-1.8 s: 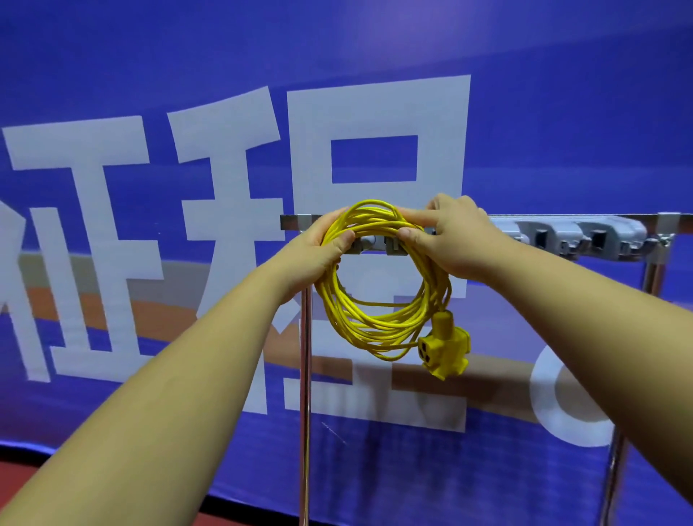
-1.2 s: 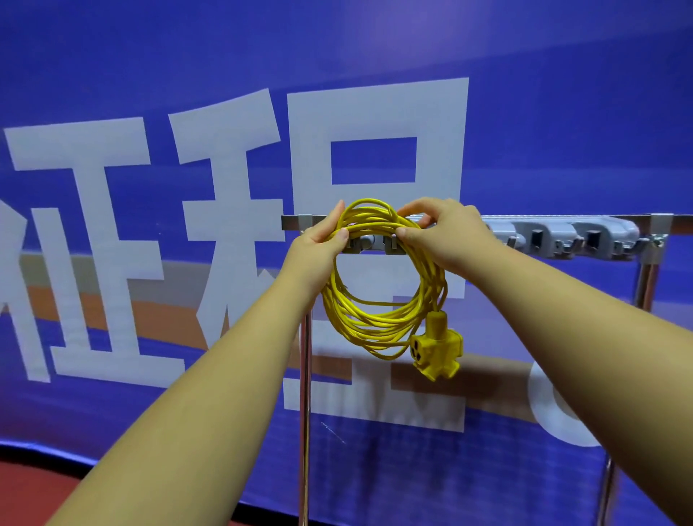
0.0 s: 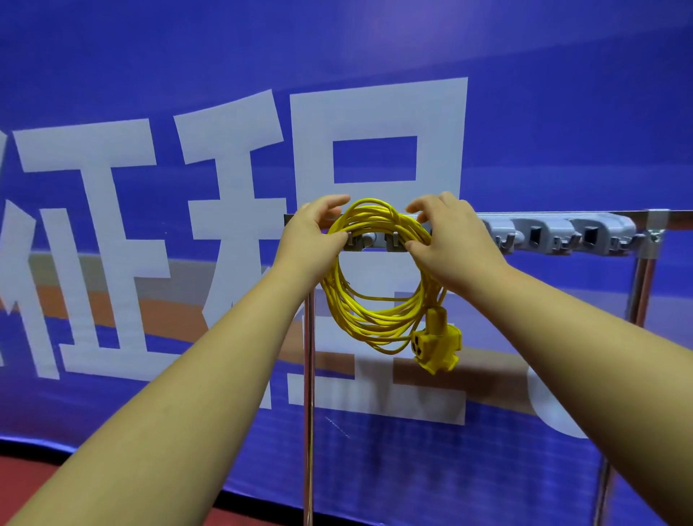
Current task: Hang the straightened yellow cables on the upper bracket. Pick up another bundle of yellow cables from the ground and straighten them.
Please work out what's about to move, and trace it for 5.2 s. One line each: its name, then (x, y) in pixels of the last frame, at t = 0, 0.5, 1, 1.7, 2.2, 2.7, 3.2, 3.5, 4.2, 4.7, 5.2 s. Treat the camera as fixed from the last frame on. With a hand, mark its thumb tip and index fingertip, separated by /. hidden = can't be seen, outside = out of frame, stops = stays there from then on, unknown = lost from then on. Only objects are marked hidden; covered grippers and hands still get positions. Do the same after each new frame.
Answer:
coiled yellow extension cord with socket: (381, 279) (362, 286) stops
left hand: (343, 231)/(345, 194) (337, 315)/(341, 305) outside outside outside outside outside (464, 475)/(459, 477) (440, 477)/(462, 469) outside (446, 469)/(453, 477)
right hand: (408, 237)/(409, 206) (458, 287)/(458, 272) outside/(494, 521) outside outside outside outside (484, 500)/(486, 517) outside/(489, 522) (524, 516)/(503, 497) outside

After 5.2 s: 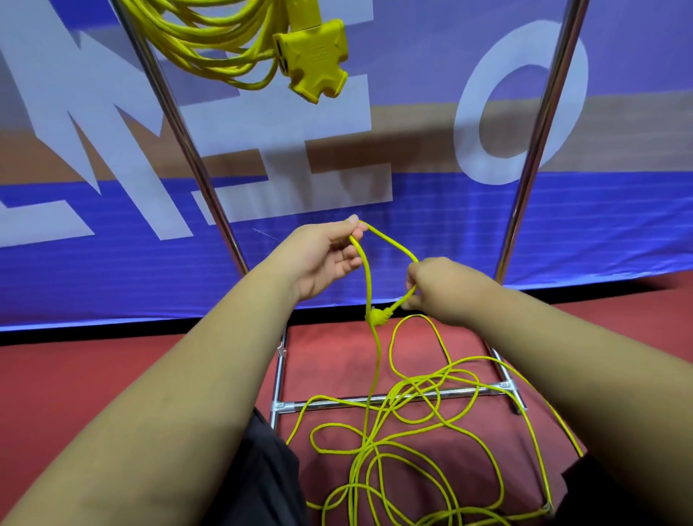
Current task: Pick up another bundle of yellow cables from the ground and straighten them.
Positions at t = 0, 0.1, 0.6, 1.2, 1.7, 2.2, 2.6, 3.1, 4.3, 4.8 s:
long tangled yellow cable with plug: (397, 415) (394, 414) (396, 412) (400, 411) (398, 406) (395, 403) (397, 400) (396, 401) (407, 396) (407, 401)
left hand: (357, 223)/(368, 230) (359, 227)/(369, 233) (345, 246)/(362, 233) (380, 266)/(389, 244) (361, 236)/(359, 228) (341, 257)/(344, 256) (384, 317)/(385, 326) (380, 228)/(379, 234) (393, 392)/(395, 375) (373, 412)/(377, 416)
right hand: (404, 302)/(417, 290) (387, 296)/(414, 292) (387, 286)/(407, 303) (399, 279)/(401, 286) (361, 307)/(366, 314) (377, 261)/(380, 259) (419, 211)/(413, 218) (400, 253)/(395, 277) (411, 210)/(396, 232) (419, 224)/(405, 233)

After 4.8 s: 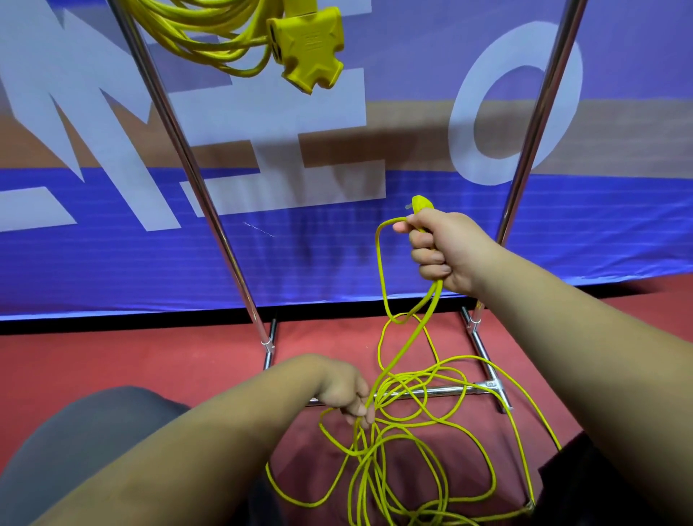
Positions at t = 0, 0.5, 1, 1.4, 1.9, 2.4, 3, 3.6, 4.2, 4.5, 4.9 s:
long tangled yellow cable with plug: (394, 399) (394, 396) (398, 399) (399, 397) (402, 397) (394, 394) (409, 383) (421, 385) (401, 388) stops
left hand: (360, 410)/(364, 414) (337, 315)/(359, 312) (383, 327)/(389, 347) (380, 377)/(385, 381) (349, 359)/(336, 365) (349, 226)/(354, 232) (331, 249)/(347, 253) (418, 355)/(421, 349) (396, 296)/(409, 309) (418, 351)/(416, 346) (392, 366)/(389, 379)
right hand: (411, 221)/(397, 230) (457, 174)/(434, 187) (443, 206)/(418, 231) (431, 219)/(412, 223) (432, 210)/(424, 213) (393, 254)/(393, 260) (392, 240)/(385, 254) (435, 203)/(426, 211) (421, 198)/(406, 211) (414, 207)/(405, 215) (417, 205)/(401, 216)

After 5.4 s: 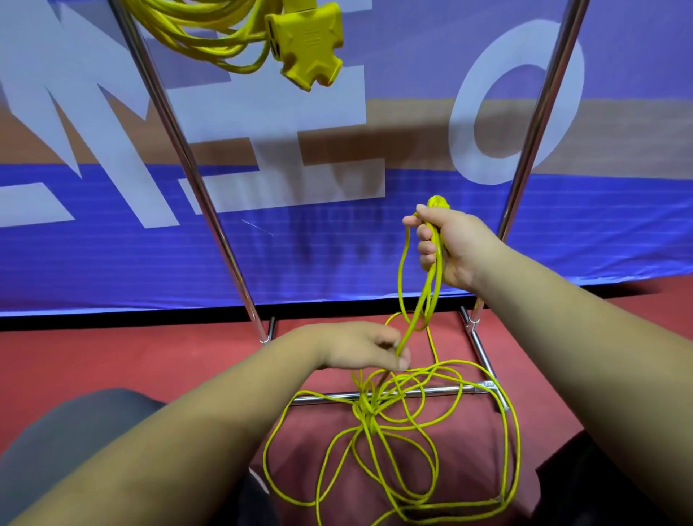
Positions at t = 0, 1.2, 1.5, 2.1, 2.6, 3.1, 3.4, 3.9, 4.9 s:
long tangled yellow cable with plug: (396, 387) (383, 390) (385, 369) (387, 349) (410, 361) (397, 369) (398, 366) (388, 378) (389, 357)
left hand: (406, 364)/(405, 360) (345, 339)/(343, 346) (352, 262)/(356, 272) (328, 213)/(337, 214) (412, 345)/(390, 348) (334, 355)/(355, 346) (384, 360)/(380, 331) (381, 360)/(376, 367) (370, 270)/(380, 277)
right hand: (417, 209)/(403, 224) (412, 220)/(396, 234) (383, 233)/(390, 256) (368, 252)/(369, 266) (417, 203)/(413, 211) (422, 204)/(420, 212) (416, 203)/(414, 209) (430, 204)/(428, 216) (392, 283)/(396, 284)

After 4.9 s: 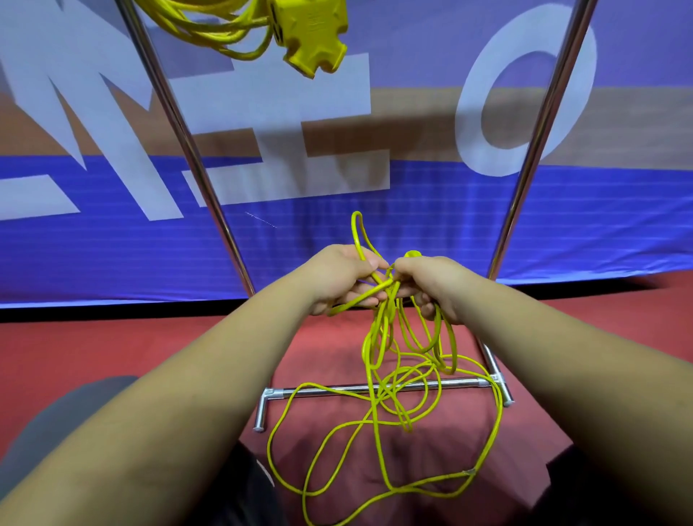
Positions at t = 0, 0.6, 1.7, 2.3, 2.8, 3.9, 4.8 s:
long tangled yellow cable with plug: (392, 349) (384, 323) (384, 330) (375, 345) (381, 341) (375, 326) (375, 376)
left hand: (374, 262)/(383, 269) (324, 213)/(338, 221) (373, 227)/(352, 258) (350, 234)/(355, 251) (341, 223)/(355, 239) (332, 188)/(348, 206) (270, 314)/(267, 321)
right hand: (396, 275)/(400, 276) (425, 277)/(423, 266) (383, 253)/(385, 264) (432, 242)/(426, 255) (385, 259)/(388, 268) (378, 251)/(393, 243) (421, 209)/(410, 217)

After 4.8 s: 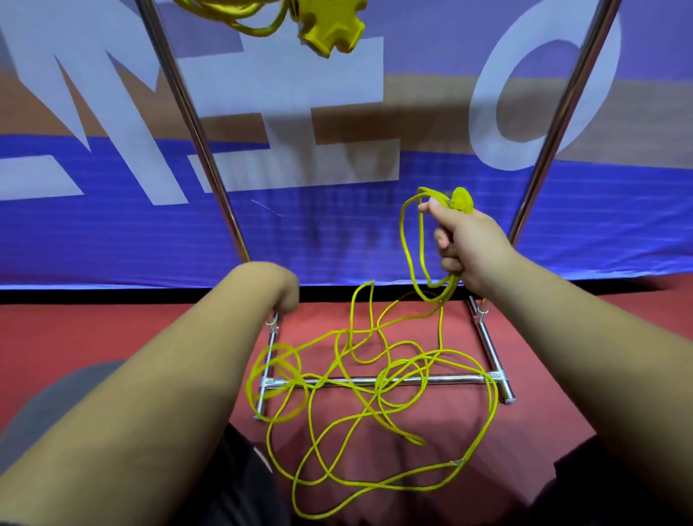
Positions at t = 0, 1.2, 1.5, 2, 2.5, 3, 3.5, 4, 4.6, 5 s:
long tangled yellow cable with plug: (379, 369) (384, 363) (406, 334) (409, 339) (417, 340) (432, 345) (401, 348) (392, 325) (397, 304) (400, 312)
left hand: (275, 303)/(270, 310) (372, 215)/(364, 232) (373, 144)/(374, 152) (354, 195)/(365, 206) (392, 308)/(398, 309) (429, 374)/(423, 360) (373, 354)/(363, 343) (349, 222)/(358, 228) (348, 159)/(365, 165) (351, 174)/(362, 191)
right hand: (433, 200)/(421, 209) (430, 199)/(431, 230) (402, 217)/(390, 241) (396, 213)/(384, 232) (408, 194)/(401, 206) (451, 165)/(441, 170) (481, 161)/(466, 173) (447, 191)/(462, 208) (428, 194)/(407, 225) (395, 239)/(400, 261)

